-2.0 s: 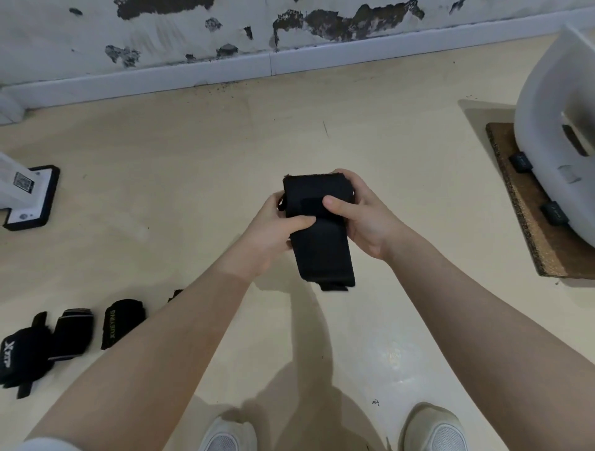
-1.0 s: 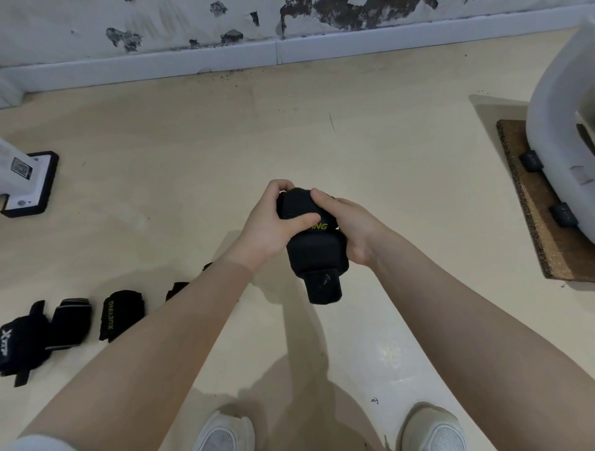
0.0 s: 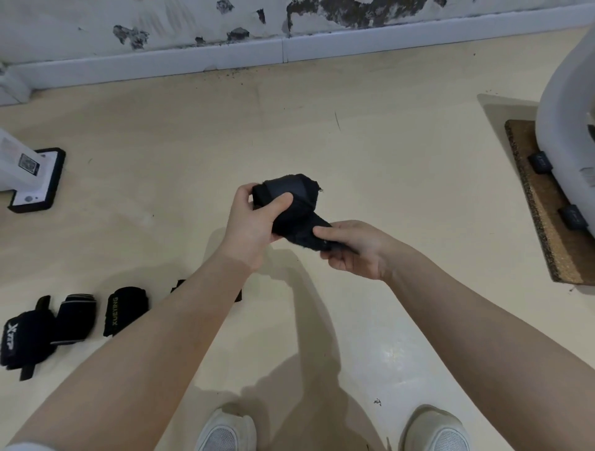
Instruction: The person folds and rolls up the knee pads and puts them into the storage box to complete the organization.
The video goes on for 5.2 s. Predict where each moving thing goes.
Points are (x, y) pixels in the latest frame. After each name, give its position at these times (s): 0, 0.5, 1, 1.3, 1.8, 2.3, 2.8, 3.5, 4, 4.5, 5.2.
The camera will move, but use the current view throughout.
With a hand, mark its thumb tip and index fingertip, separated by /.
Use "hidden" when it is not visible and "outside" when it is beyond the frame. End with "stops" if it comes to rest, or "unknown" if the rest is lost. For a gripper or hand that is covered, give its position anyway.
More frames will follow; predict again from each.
black knee wrap with yellow XUEYING lettering: (290, 205) (269, 202) (257, 218) (301, 214) (324, 221) (318, 218) (308, 206) (312, 238) (334, 245) (296, 252) (287, 281)
left hand: (289, 195)/(273, 186) (269, 204)/(253, 185) (257, 207)/(243, 194) (294, 221)/(287, 196) (316, 218)/(323, 205) (315, 196)/(327, 208) (304, 200)/(304, 167) (319, 245)/(295, 176) (324, 256)/(313, 216) (314, 252)/(286, 246) (238, 303)/(243, 296)
right hand: (309, 232)/(309, 239) (306, 227)/(291, 215) (285, 225)/(285, 238) (310, 182)/(313, 186) (332, 174)/(335, 187) (323, 172)/(327, 181) (304, 182)/(311, 189) (297, 194)/(297, 230) (319, 227)/(309, 242) (312, 228)/(304, 241) (278, 278)/(296, 265)

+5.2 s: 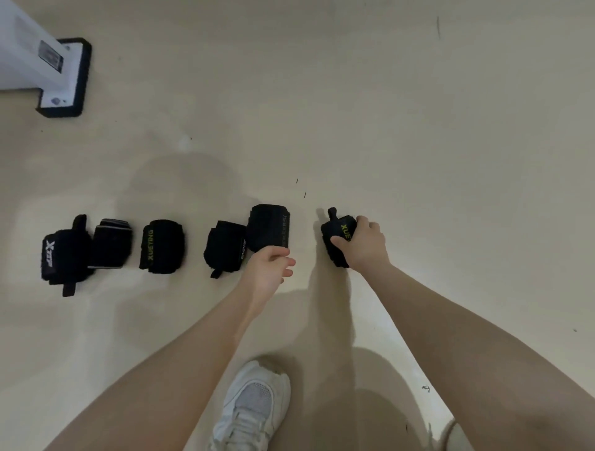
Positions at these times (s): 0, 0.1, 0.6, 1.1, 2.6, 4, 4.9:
black knee wrap with yellow XUEYING lettering: (163, 246) (163, 246) (163, 246) (177, 241) hidden hidden hidden
left hand: (286, 260)/(290, 251) (274, 260)/(278, 251) (158, 268)/(139, 246) (193, 243)/(157, 239) unknown
right hand: (333, 236)/(355, 223) (328, 230)/(351, 206) (223, 247)/(237, 206) (254, 227)/(284, 196) unknown

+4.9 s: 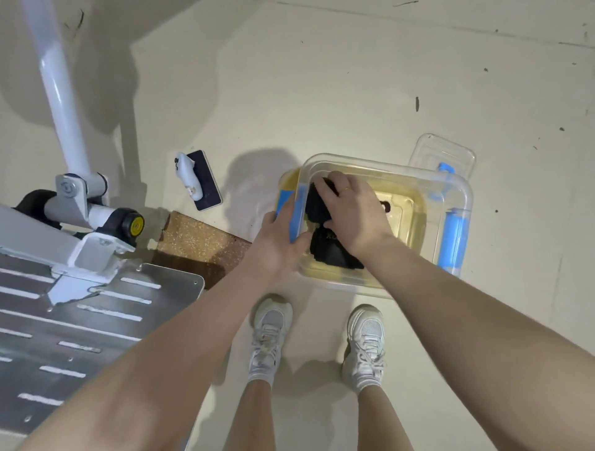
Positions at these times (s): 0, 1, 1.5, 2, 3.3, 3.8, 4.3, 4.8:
left hand: (306, 228)/(292, 186) (314, 239)/(282, 192) outside outside outside outside outside outside
right hand: (329, 216)/(319, 171) (363, 219)/(363, 206) outside outside outside outside outside outside

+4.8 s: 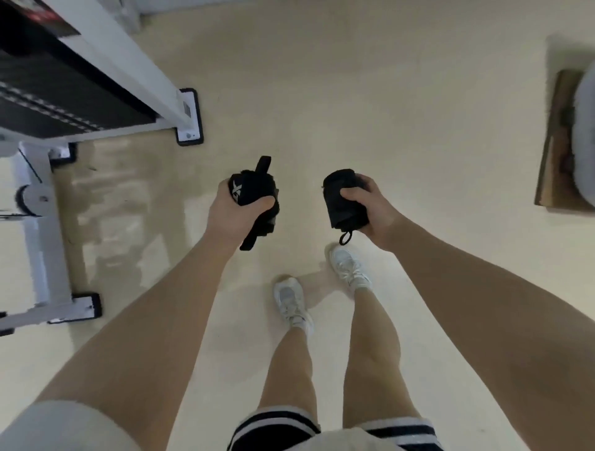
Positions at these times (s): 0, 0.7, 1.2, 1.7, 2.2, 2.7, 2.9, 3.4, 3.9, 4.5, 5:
black knee wrap with white XTEP logo: (254, 200) outside outside outside outside outside outside outside outside outside hidden
black rolled knee wrap with thin loop: (345, 200) outside outside outside outside outside outside outside outside stops
left hand: (271, 204)/(263, 188) outside outside outside outside outside outside outside outside outside outside
right hand: (338, 192)/(342, 177) outside outside outside outside outside outside outside outside outside outside

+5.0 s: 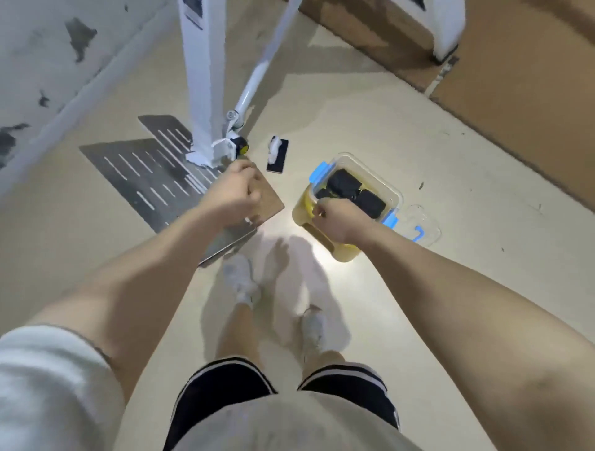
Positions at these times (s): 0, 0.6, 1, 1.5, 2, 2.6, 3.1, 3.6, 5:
black knee wrap with yellow XUEYING lettering: hidden (63, 378) (63, 378) (63, 378) (63, 378) (37, 396) outside outside (268, 298)
black knee wrap with gray stripes: hidden outside outside outside outside outside outside outside (223, 264)
left hand: (256, 189)/(260, 177) outside outside outside outside outside outside outside (234, 269)/(235, 244)
right hand: (316, 215)/(318, 221) outside outside outside (42, 394)/(43, 379) (35, 410)/(25, 390) outside outside (251, 294)/(284, 295)

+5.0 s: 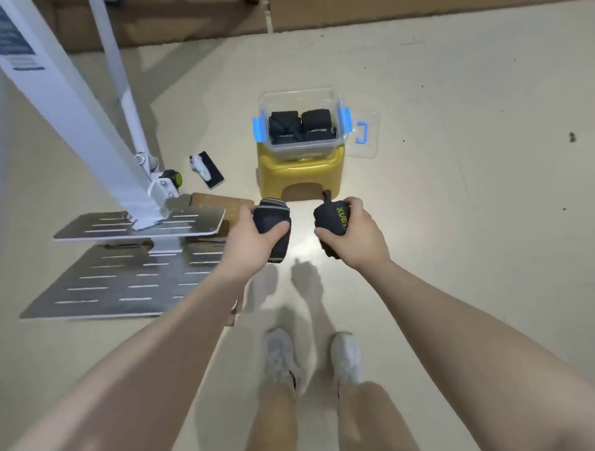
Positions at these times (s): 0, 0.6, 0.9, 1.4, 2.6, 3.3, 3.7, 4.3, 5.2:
black knee wrap with yellow XUEYING lettering: (332, 223) (320, 111) (313, 120) (315, 127) (325, 116) stops
black knee wrap with gray stripes: (271, 228) (296, 111) (295, 120) (301, 125) (300, 117) stops
clear plastic box lid with blue handle: (361, 133) (361, 133) (361, 133) (361, 133) (361, 133) (370, 127) (370, 98) (395, 87) (308, 110)
left hand: (285, 219)/(262, 207) (305, 109)/(287, 99) (300, 117)/(287, 99) (312, 140)/(306, 100) (385, 113)/(386, 108) (381, 110)/(381, 103) (349, 106)/(344, 97) (326, 134)/(328, 116) (305, 122)/(304, 116)
right hand: (317, 228)/(341, 206) (312, 111)/(330, 103) (307, 115)/(319, 99) (310, 138)/(307, 101) (366, 146)/(363, 148) (368, 147)/(368, 146) (378, 102)/(381, 107) (420, 102)/(418, 101) (355, 109)/(349, 112)

